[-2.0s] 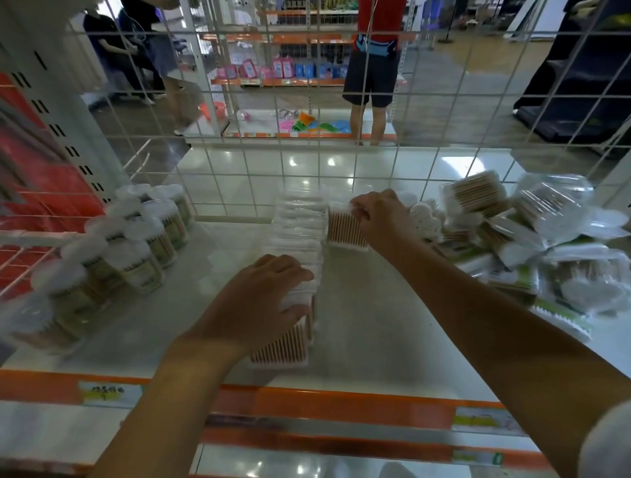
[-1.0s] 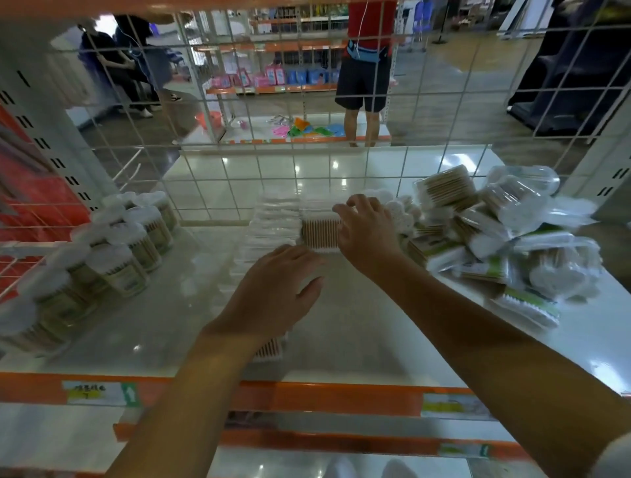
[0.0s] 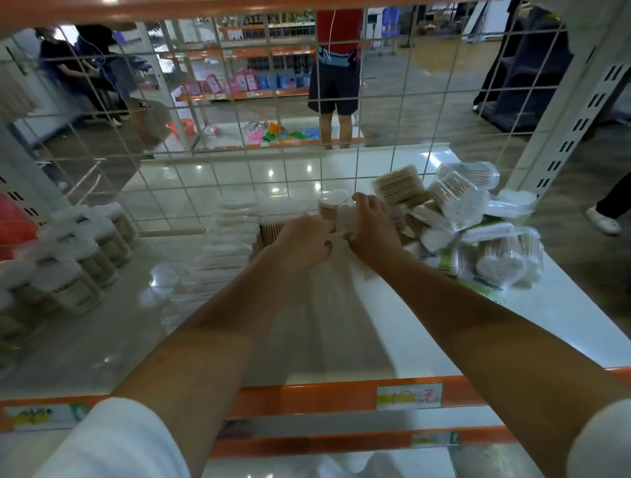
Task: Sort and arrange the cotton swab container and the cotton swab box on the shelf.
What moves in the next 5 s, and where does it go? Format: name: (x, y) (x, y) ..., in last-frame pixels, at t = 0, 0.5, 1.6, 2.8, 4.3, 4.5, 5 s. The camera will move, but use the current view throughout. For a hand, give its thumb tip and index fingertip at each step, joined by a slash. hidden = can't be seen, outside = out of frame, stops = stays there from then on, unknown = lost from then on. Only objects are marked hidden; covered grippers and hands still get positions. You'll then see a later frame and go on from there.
clear cotton swab tub: (346, 218) (348, 218) (291, 259) (84, 296) (81, 304) (85, 292) (66, 295)
left hand: (329, 239)/(330, 229) (319, 256)/(322, 240) (292, 292)/(275, 212) (67, 319)/(69, 267) (36, 315)/(42, 273) (57, 310)/(63, 265) (152, 303)/(160, 264)
right hand: (349, 231)/(353, 196) (357, 233)/(354, 204) (281, 260)/(304, 214) (45, 327)/(37, 278) (58, 365)/(59, 331) (66, 343)/(68, 316) (190, 288)/(189, 263)

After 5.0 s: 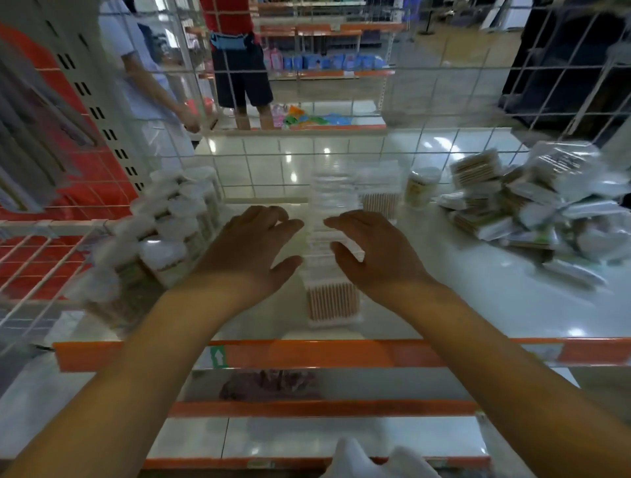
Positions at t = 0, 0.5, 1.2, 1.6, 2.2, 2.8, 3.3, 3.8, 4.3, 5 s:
flat cotton swab pack with green label: hidden (492, 224) (492, 224) (480, 217) (494, 228) (525, 270) (526, 268) (510, 231) (505, 227) (386, 209)
left hand: (295, 256)/(294, 221) (434, 261)/(414, 232) (477, 267)/(471, 241) (469, 247)/(456, 231) (446, 251)/(443, 229) (502, 267)/(494, 234) (505, 278)/(506, 232) (512, 253)/(510, 228) (515, 259)/(521, 232) (353, 215)/(341, 213)
right hand: (334, 243)/(326, 221) (450, 251)/(438, 230) (518, 272)/(496, 247) (486, 248)/(470, 228) (511, 246)/(485, 235) (545, 255)/(554, 257) (570, 259)/(550, 249) (514, 259)/(504, 235) (500, 256)/(499, 238) (404, 212)/(398, 186)

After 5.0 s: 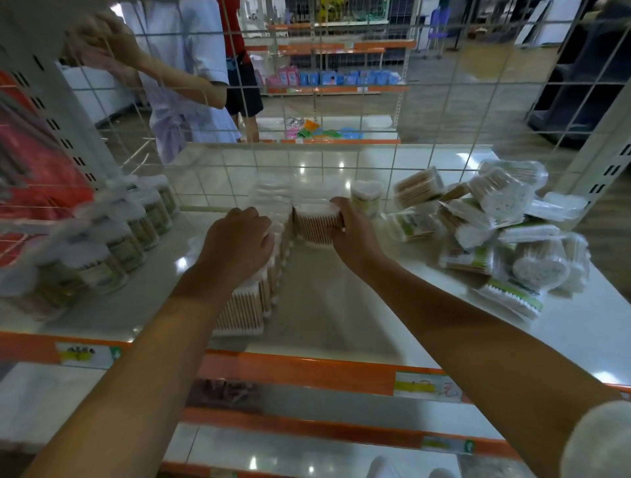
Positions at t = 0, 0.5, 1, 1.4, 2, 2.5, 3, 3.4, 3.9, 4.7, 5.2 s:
cotton swab tub with yellow label: (366, 198) (366, 198) (366, 198) (364, 200) (365, 203) (370, 210) (382, 210) (356, 185) (261, 169) (149, 247) (144, 257)
left hand: (269, 226)/(264, 224) (269, 229)/(266, 228) (269, 231)/(267, 224) (269, 234)/(266, 226) (269, 234)/(266, 226) (270, 234)/(267, 226) (269, 228)/(269, 229) (260, 210)/(263, 198) (168, 208)/(171, 205) (112, 281)/(100, 221) (120, 276)/(89, 250)
right hand: (334, 226)/(331, 200) (330, 228)/(329, 203) (330, 214)/(329, 194) (373, 198)/(364, 170) (368, 210)/(358, 179) (370, 217)/(365, 185) (375, 220)/(375, 183) (345, 198)/(346, 156) (241, 187)/(241, 137) (103, 263)/(107, 216) (110, 263)/(119, 230)

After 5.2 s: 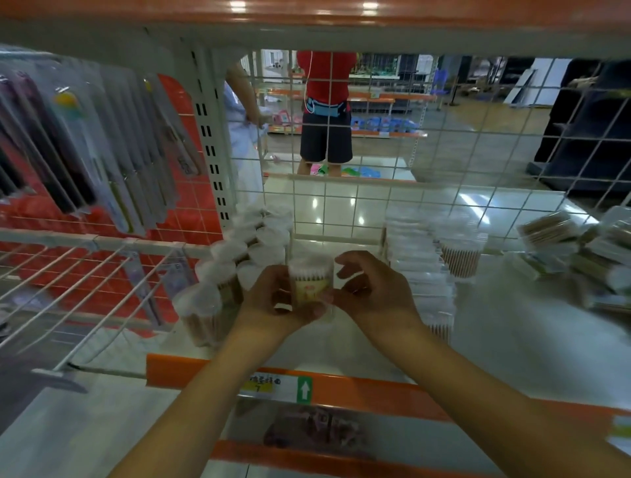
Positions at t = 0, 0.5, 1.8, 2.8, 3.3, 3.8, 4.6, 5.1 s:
cotton swab tub with yellow label: (311, 284) (326, 279) (244, 317) (256, 309) stops
left hand: (324, 302)/(301, 274) (320, 299)/(314, 281) (209, 304)/(207, 308) (390, 273)/(380, 249) (541, 293)/(532, 272) outside/(629, 307) outside outside
right hand: (321, 289)/(327, 256) (349, 275)/(341, 236) (249, 327)/(248, 296) (410, 283)/(399, 260) (571, 295)/(552, 275) outside outside outside

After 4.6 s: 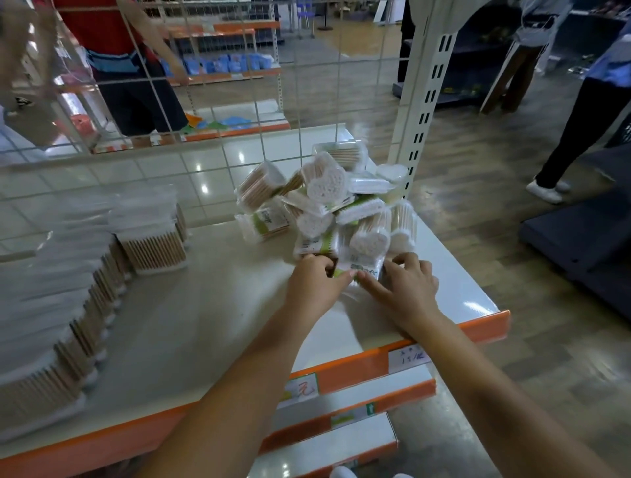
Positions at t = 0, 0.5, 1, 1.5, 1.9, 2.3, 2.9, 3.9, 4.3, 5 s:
flat cotton swab pack with green label: (359, 268) (342, 291) (300, 303) (301, 292) (281, 283) (257, 267) (203, 267) (155, 255) stops
left hand: (354, 268)/(334, 283) (332, 303)/(317, 288) (296, 278)/(277, 240) (287, 293)/(273, 261) (279, 301)/(275, 283) (268, 297)/(247, 280) (200, 302)/(201, 281) (88, 259)/(94, 245) (91, 251)/(94, 226) (243, 236)/(244, 208)
right hand: (358, 270)/(384, 285) (342, 296)/(355, 276) (322, 285)/(323, 248) (310, 289)/(315, 251) (293, 278)/(306, 247) (277, 256)/(267, 263) (193, 273)/(201, 257) (161, 251)/(164, 225) (158, 242)/(162, 211) (262, 225)/(252, 207)

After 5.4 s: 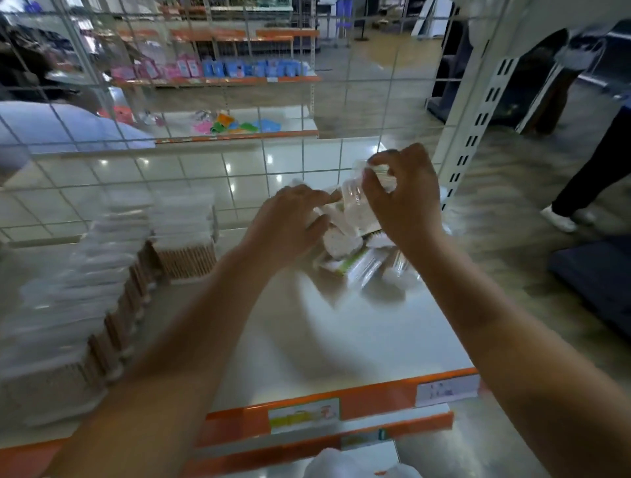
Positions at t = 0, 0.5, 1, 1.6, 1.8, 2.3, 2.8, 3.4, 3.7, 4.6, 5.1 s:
heart-shaped clear cotton swab tub: (359, 205) (360, 201) (360, 192) (336, 227) (334, 242) (322, 270) (298, 275) (301, 295) (290, 307) outside outside
left hand: (327, 215)/(328, 195) (336, 221)/(337, 202) (336, 226)/(335, 209) (348, 276)/(335, 233) (342, 290)/(331, 242) (298, 271)/(285, 215) (296, 251)/(280, 212) (277, 288)/(293, 230) (278, 315)/(290, 253) outside/(5, 214) outside
right hand: (366, 166)/(369, 157) (350, 191)/(382, 215) (363, 190)/(382, 213) (338, 240)/(349, 249) (334, 253)/(341, 256) (326, 268)/(336, 223) (296, 289)/(302, 265) (300, 294)/(267, 300) (288, 309)/(257, 325) (75, 273)/(70, 262) outside

